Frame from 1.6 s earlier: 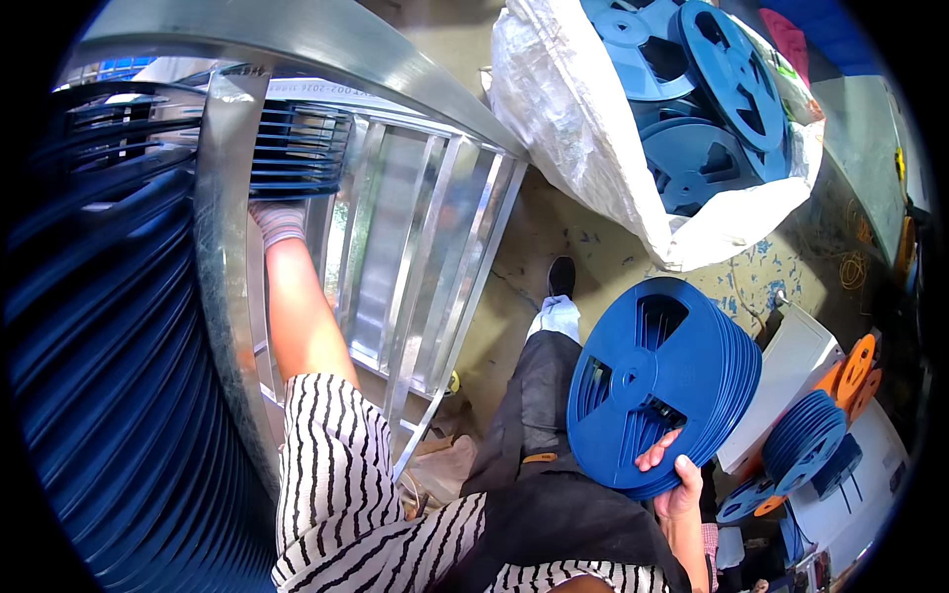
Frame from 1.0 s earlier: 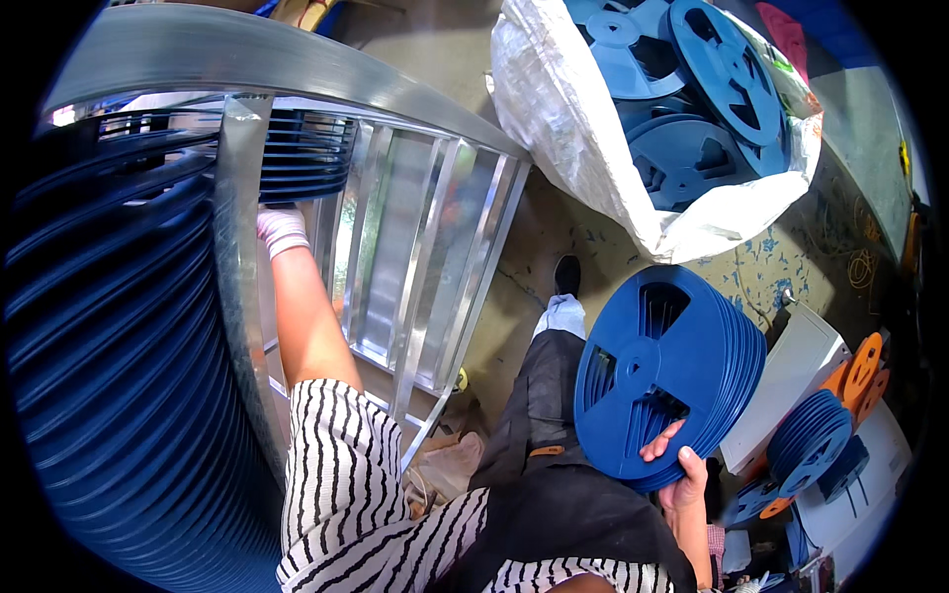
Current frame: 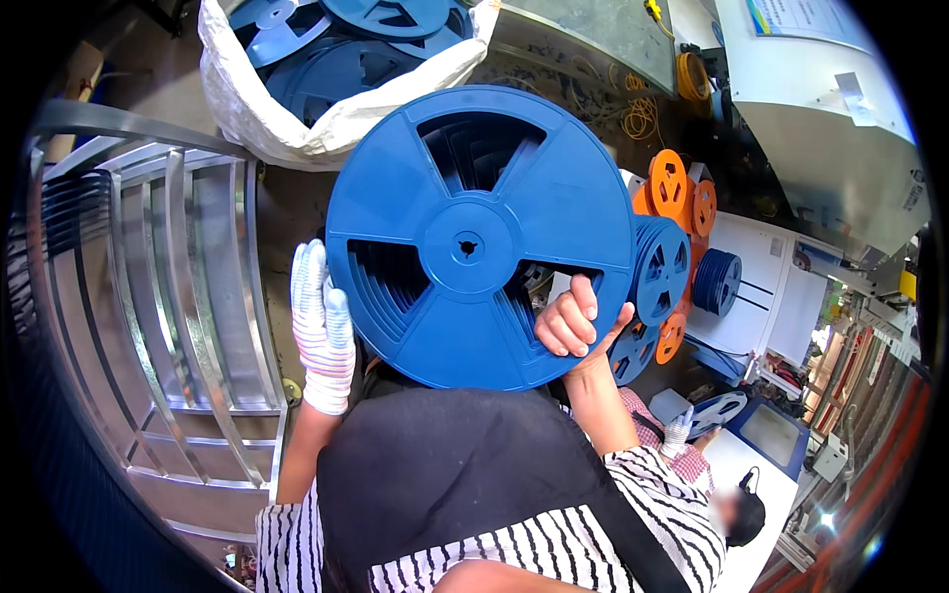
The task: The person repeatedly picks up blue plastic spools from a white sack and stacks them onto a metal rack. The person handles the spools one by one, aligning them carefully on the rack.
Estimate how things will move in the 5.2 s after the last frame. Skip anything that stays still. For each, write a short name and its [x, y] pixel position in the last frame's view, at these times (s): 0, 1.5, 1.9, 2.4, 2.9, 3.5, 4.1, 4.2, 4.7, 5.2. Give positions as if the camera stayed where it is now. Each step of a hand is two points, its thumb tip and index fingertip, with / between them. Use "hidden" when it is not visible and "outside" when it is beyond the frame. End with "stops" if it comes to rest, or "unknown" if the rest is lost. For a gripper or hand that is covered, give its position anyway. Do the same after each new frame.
stack of blue plastic spools: [477, 240] [577, 254] [565, 254] [550, 250] [551, 253] [553, 252] [558, 247] [560, 244] [566, 241] [552, 243]
small bunch of blue plastic spools: hidden [360, 240] [329, 250] [291, 252] [277, 260] [334, 246] [395, 233] [368, 236] [355, 241] [337, 250]
left hand: [342, 288]/[325, 249] [373, 287]/[418, 242] [310, 304]/[381, 249] [270, 313]/[325, 241] [277, 299]/[323, 241] [390, 280]/[370, 236] [436, 279]/[450, 243] [393, 286]/[419, 243] [337, 300]/[404, 258] [321, 295]/[389, 253]
right hand: [635, 304]/[594, 313] [616, 299]/[585, 293] [624, 295]/[602, 295] [650, 324]/[622, 327] [651, 330]/[624, 333] [655, 329]/[624, 332] [558, 297]/[532, 265] [569, 280]/[549, 264] [618, 283]/[586, 293] [657, 289]/[614, 300]

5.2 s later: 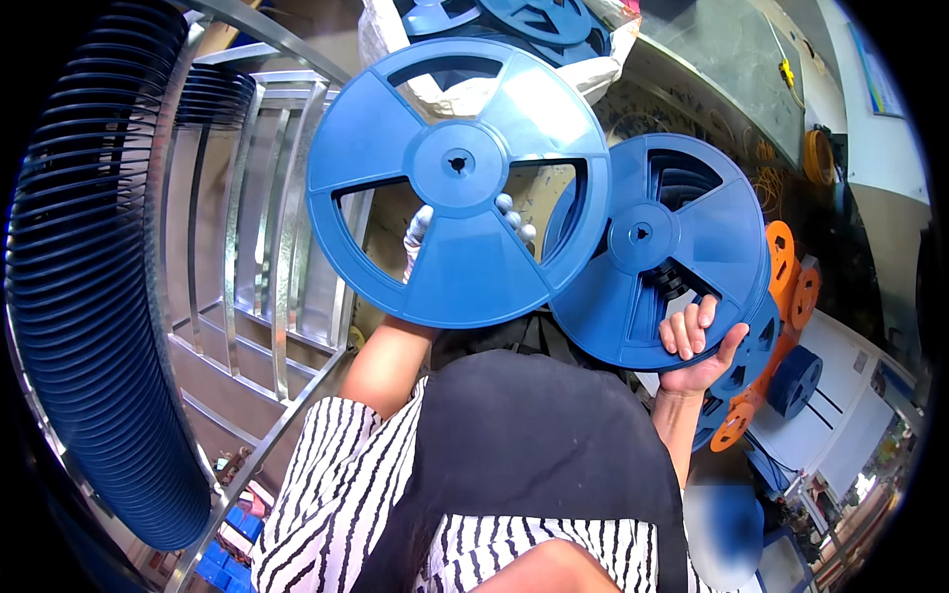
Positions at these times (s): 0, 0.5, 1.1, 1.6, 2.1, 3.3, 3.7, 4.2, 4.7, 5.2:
stack of blue plastic spools: [661, 249] [660, 252] [657, 248] [649, 232] [634, 222] [619, 220] [569, 196] [523, 202] [509, 195] [535, 194]
small bunch of blue plastic spools: [458, 178] [418, 178] [431, 183] [545, 209] [559, 221] [385, 199] [317, 220] [233, 189] [221, 145] [228, 137]
left hand: [428, 212]/[505, 201] [394, 217]/[451, 198] [459, 227]/[471, 198] [548, 256]/[528, 198] [564, 277]/[573, 237] [368, 243]/[425, 196] [322, 231]/[347, 202] [212, 186]/[227, 173] [174, 141]/[188, 127] [172, 151]/[187, 131]
right hand: [750, 325]/[706, 325] [747, 352]/[709, 349] [749, 356]/[709, 355] [728, 330]/[672, 327] [591, 309]/[561, 302] [664, 243]/[635, 234] [619, 190]/[593, 199] [560, 204]/[540, 216] [542, 203]/[526, 213] [573, 192]/[562, 209]

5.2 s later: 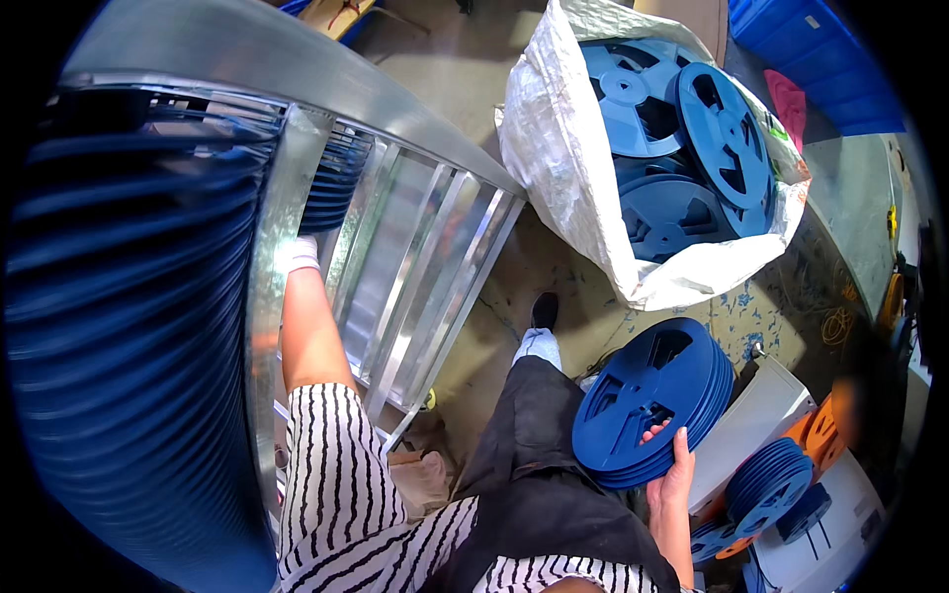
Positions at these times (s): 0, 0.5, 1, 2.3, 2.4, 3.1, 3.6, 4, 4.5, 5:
stack of blue plastic spools: [652, 403] [662, 415] [640, 407] [643, 418] [649, 423] [687, 466] [687, 479] [659, 477] [646, 477] [642, 453]
small bunch of blue plastic spools: [326, 205] [300, 202] [280, 206] [318, 249] [324, 261] [506, 460] [607, 533] [631, 481] hidden hidden
blue plastic spool: hidden hidden hidden hidden hidden hidden hidden hidden [619, 479] [601, 423]
left hand: [254, 211]/[274, 185] [244, 225]/[262, 191] [243, 207]/[262, 177] [236, 246]/[250, 242] [239, 259]/[252, 255] [442, 488]/[447, 468] [587, 546]/[574, 532] [614, 548]/[600, 526] [616, 488]/[625, 472] [605, 430]/[588, 387]
right hand: [686, 424]/[669, 423] [697, 445]/[677, 441] [679, 440]/[659, 435] [677, 453]/[657, 442] [679, 457]/[660, 447] [681, 495]/[689, 476] [628, 541]/[649, 502] [607, 545]/[625, 494] [629, 528]/[646, 489] [621, 508]/[635, 474]

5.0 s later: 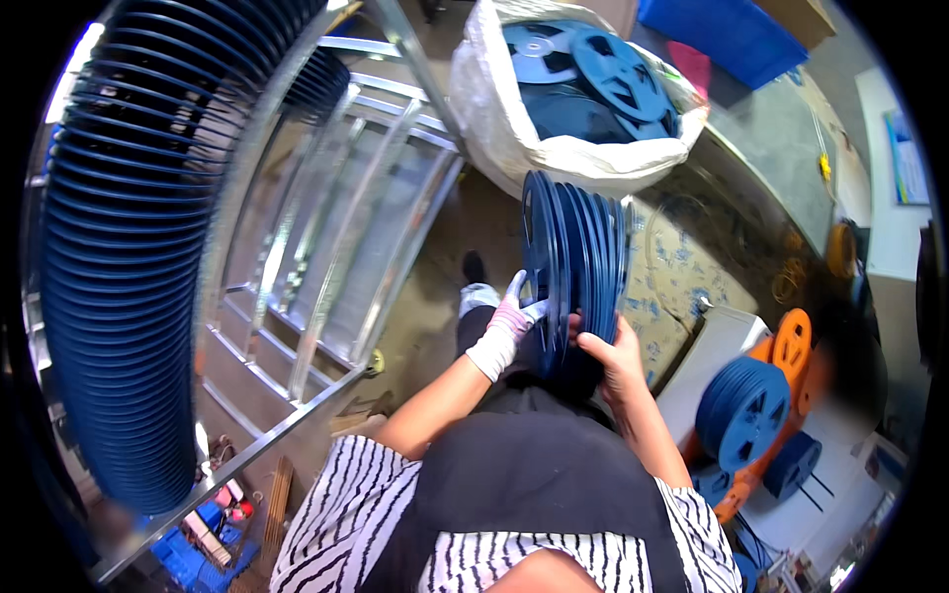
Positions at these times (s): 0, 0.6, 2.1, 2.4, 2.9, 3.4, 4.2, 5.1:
stack of blue plastic spools: [584, 270] [562, 283] [575, 279] [584, 281] [615, 300] [636, 324] [632, 319] [639, 324]
blue plastic spool: [540, 270] [298, 156] [303, 125] stops
blue plastic spool: hidden hidden [554, 279] [569, 277] [579, 291] [585, 313] [579, 314] [590, 319]
left hand: [548, 298]/[525, 270] [280, 159]/[293, 156] [335, 185]/[346, 177] [471, 287]/[469, 266] [560, 315]/[535, 261] [597, 329]/[594, 319] [599, 319]/[592, 285] [607, 318]/[607, 318]
right hand: [581, 334]/[586, 310] [571, 316]/[574, 309] [608, 318]/[602, 309] [659, 332]/[640, 307] [663, 365]/[646, 331] [641, 399]/[627, 363] [635, 397]/[624, 361] [631, 404]/[626, 366]

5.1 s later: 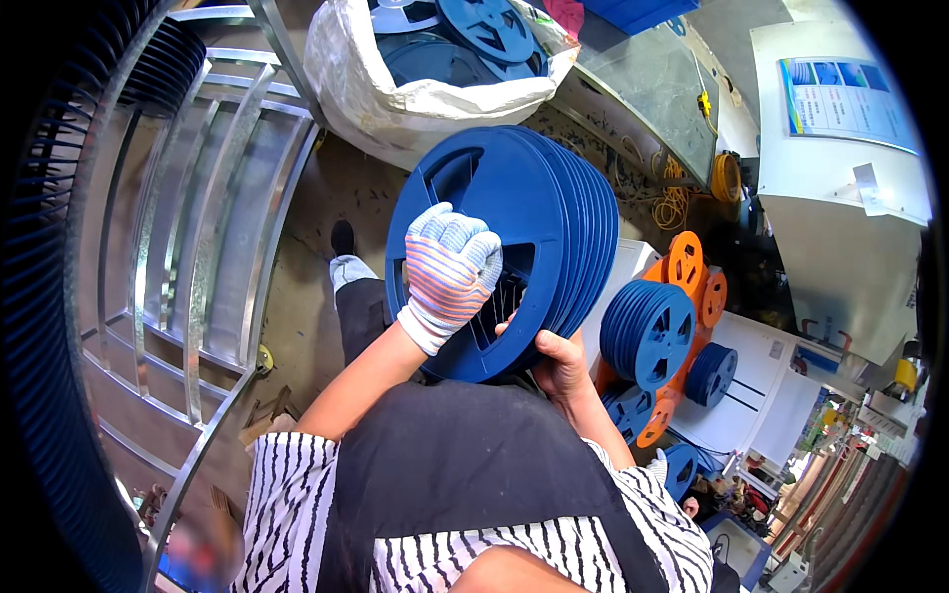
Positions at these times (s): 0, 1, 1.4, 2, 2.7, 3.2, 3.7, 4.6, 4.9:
stack of blue plastic spools: [531, 249] [561, 250] [555, 267] [556, 243] [559, 238] [557, 233] [562, 233] [362, 190] [333, 192]
blue plastic spool: [474, 252] [459, 231] [391, 204] [422, 228] [417, 222] [427, 211] [413, 203] [264, 228] [149, 202]
left hand: [493, 248]/[493, 247] [423, 254]/[432, 245] [398, 259]/[373, 243] [390, 304]/[426, 269] [402, 295]/[408, 262] [453, 278]/[411, 245] [384, 227]/[390, 213] [269, 263]/[262, 253] [137, 198]/[153, 188]
right hand: [541, 336]/[524, 299] [561, 320]/[545, 290] [549, 271]/[557, 266] [513, 247]/[524, 243] [521, 245]/[529, 242] [522, 240]/[532, 239] [555, 254]/[549, 249] [338, 269]/[354, 246] [323, 252]/[337, 241]

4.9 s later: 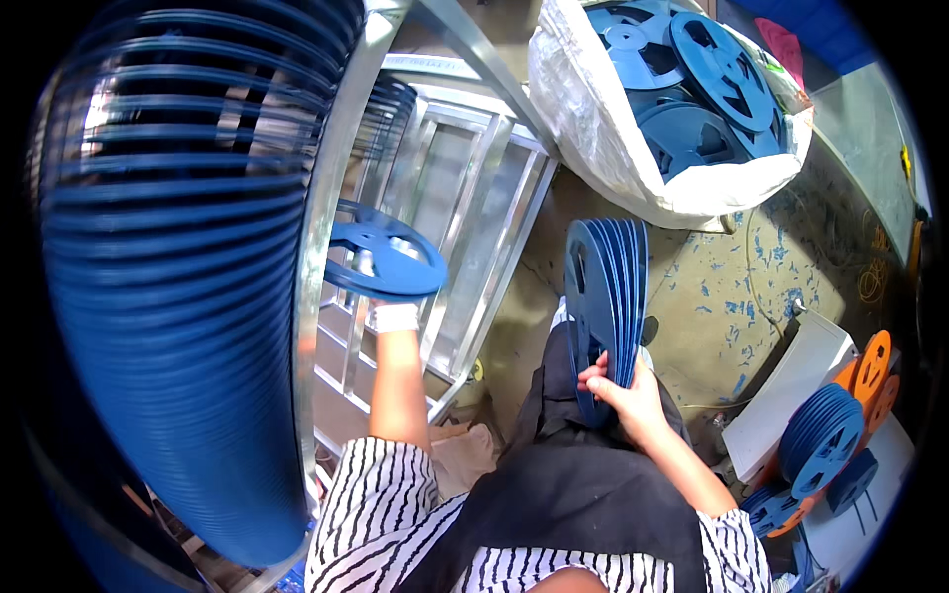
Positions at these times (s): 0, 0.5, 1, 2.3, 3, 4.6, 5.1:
stack of blue plastic spools: [605, 311] [621, 302] [624, 298] [735, 375] [712, 386] [731, 389] [729, 390]
blue plastic spool: [378, 252] [356, 166] [358, 165] [377, 190] stops
left hand: [363, 248]/[383, 240] [315, 152]/[330, 132] [313, 154]/[327, 136] [722, 406]/[763, 395] [701, 420]/[739, 377] [630, 368]/[621, 336] [609, 365]/[607, 336]
right hand: [591, 379]/[602, 361] [596, 347]/[610, 340] [622, 335]/[618, 333] [725, 420]/[731, 406] [748, 420]/[773, 410] [771, 460]/[772, 447] [770, 459]/[773, 446]

